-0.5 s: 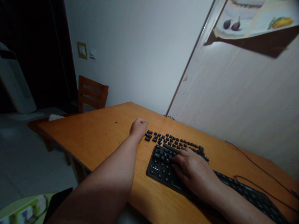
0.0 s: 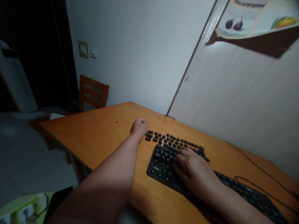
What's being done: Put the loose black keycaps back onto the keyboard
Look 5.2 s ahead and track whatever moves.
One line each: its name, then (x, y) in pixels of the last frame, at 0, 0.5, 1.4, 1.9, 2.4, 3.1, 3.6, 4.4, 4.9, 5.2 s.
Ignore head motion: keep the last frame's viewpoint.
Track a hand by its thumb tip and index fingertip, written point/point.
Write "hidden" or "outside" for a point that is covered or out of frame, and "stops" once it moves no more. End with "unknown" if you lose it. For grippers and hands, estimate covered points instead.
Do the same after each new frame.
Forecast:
small black keycap: (168, 135) (168, 135) (168, 135) (168, 135) (168, 135) (167, 135) (167, 134) (170, 132) (169, 128) (161, 124)
left hand: (147, 122)/(146, 124) (147, 122)/(146, 125) (147, 122)/(146, 124) (147, 122)/(146, 124) (146, 122)/(145, 125) (146, 122)/(145, 125) (146, 122)/(146, 125) (147, 122)/(146, 125) (147, 122)/(147, 124) (156, 124)/(156, 123)
right hand: (178, 164)/(176, 168) (178, 167)/(176, 170) (183, 171)/(180, 176) (182, 170)/(177, 173) (184, 144)/(182, 145) (167, 134)/(170, 134) (166, 135)/(169, 136) (170, 130)/(171, 128) (165, 127)/(166, 126) (163, 125)/(162, 125)

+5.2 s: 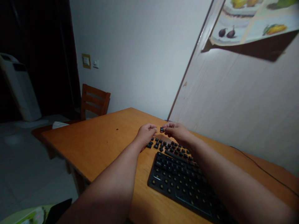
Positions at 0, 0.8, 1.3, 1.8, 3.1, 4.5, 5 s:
small black keycap: (162, 130) (162, 133) (162, 134) (164, 136) (181, 172) (185, 174) (186, 178)
left hand: (157, 130)/(156, 129) (162, 135)/(162, 133) (163, 136)/(162, 132) (164, 137)/(162, 133) (160, 132)/(158, 133) stops
right hand: (163, 131)/(163, 131) (164, 134)/(164, 135) (164, 137)/(162, 136) (165, 139)/(163, 139) (185, 177)/(179, 175) (187, 180)/(188, 181) (192, 183)/(183, 179)

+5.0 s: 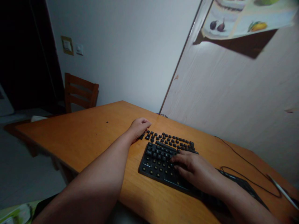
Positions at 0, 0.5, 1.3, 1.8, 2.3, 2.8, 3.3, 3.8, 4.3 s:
small black keycap: (174, 164) (176, 162) (171, 160) stops
left hand: (151, 125)/(149, 126) (151, 125)/(149, 126) (151, 125)/(149, 126) (151, 125)/(149, 127) (150, 126)/(149, 126) (151, 125)/(149, 126) (150, 124)/(148, 126) (150, 123)/(147, 125) (146, 122)/(144, 123)
right hand: (179, 168)/(171, 165) (177, 166)/(177, 167) (172, 163)/(171, 161) (172, 164)/(171, 166) (172, 164)/(174, 169) (171, 162)/(173, 168) (172, 163)/(173, 168) (175, 172)/(168, 162) (177, 168)/(170, 168)

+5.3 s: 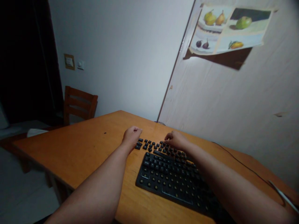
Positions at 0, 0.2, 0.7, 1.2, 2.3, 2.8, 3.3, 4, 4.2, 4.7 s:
small black keycap: (162, 142) (162, 141) (160, 142) (170, 153) (172, 172) (172, 172) (173, 173) hidden hidden hidden
right hand: (165, 142)/(166, 142) (162, 142)/(164, 140) (161, 143)/(162, 140) (170, 155)/(170, 155) (174, 174)/(178, 182) (177, 183)/(175, 185) (180, 182)/(177, 186) (173, 145)/(172, 145) (167, 144)/(168, 142) (165, 145)/(165, 144)

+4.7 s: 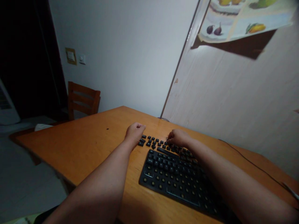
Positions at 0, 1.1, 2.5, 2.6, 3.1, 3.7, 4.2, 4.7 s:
small black keycap: (168, 141) (183, 173) (183, 172) (184, 172) hidden hidden hidden hidden
small black keycap: (173, 142) (173, 142) (173, 142) (173, 142) (173, 142) (173, 142) (172, 142) (183, 150)
right hand: (169, 142)/(169, 141) (186, 175)/(190, 183) (188, 181)/(185, 184) (190, 178)/(186, 181) (193, 180)/(187, 181) (176, 142)/(176, 140) (173, 144)/(172, 143) (185, 152)/(183, 152)

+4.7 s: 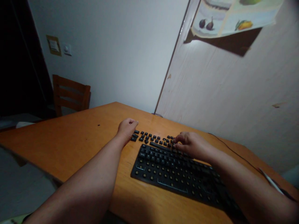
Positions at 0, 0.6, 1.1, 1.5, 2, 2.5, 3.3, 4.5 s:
small black keycap: (174, 144) (179, 166) (177, 165) (178, 166) (179, 167) hidden hidden hidden
right hand: (176, 146)/(174, 146) (183, 168)/(180, 170) (180, 167)/(184, 175) (184, 176)/(178, 168) (186, 175)/(182, 177) (189, 163)/(181, 161) (168, 137)/(170, 136) (167, 135)/(168, 134)

